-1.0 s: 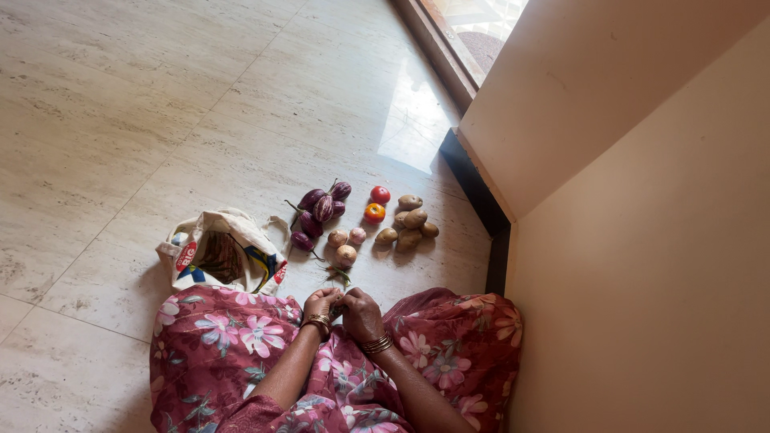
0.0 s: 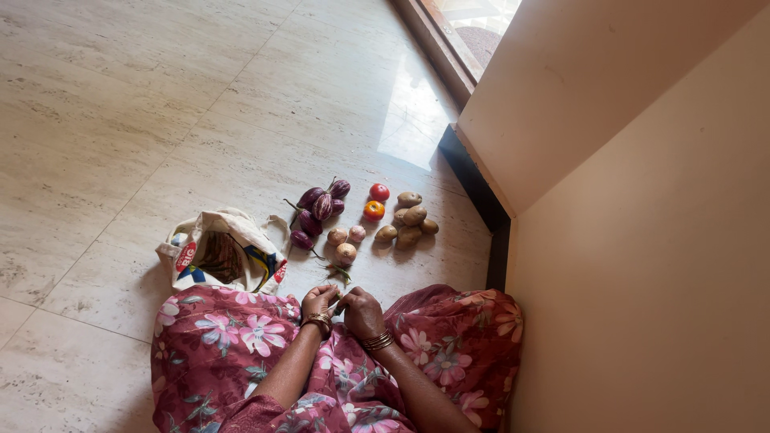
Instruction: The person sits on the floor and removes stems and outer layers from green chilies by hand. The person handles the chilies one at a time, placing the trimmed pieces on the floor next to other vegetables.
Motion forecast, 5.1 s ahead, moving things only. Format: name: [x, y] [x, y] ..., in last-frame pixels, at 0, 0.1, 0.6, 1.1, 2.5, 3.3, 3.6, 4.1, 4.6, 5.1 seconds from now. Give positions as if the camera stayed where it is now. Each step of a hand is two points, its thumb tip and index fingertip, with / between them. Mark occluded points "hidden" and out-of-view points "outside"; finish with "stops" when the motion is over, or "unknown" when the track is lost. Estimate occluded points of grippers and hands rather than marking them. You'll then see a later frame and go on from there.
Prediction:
left hand: [336, 280]/[334, 281] [339, 283]/[337, 285] [340, 286]/[337, 288] [338, 284]/[336, 285] [227, 247]/[228, 254] [342, 290]/[347, 283] [346, 288]/[345, 292] [345, 283]/[345, 287] [344, 283]/[340, 285] [340, 284]/[337, 285]
right hand: [345, 303]/[340, 306] [344, 301]/[340, 303] [345, 302]/[341, 304] [348, 302]/[341, 304] [357, 299]/[352, 297] [353, 293]/[349, 287] [354, 296]/[349, 293] [354, 292]/[351, 286] [354, 295]/[349, 294] [357, 291]/[356, 284]

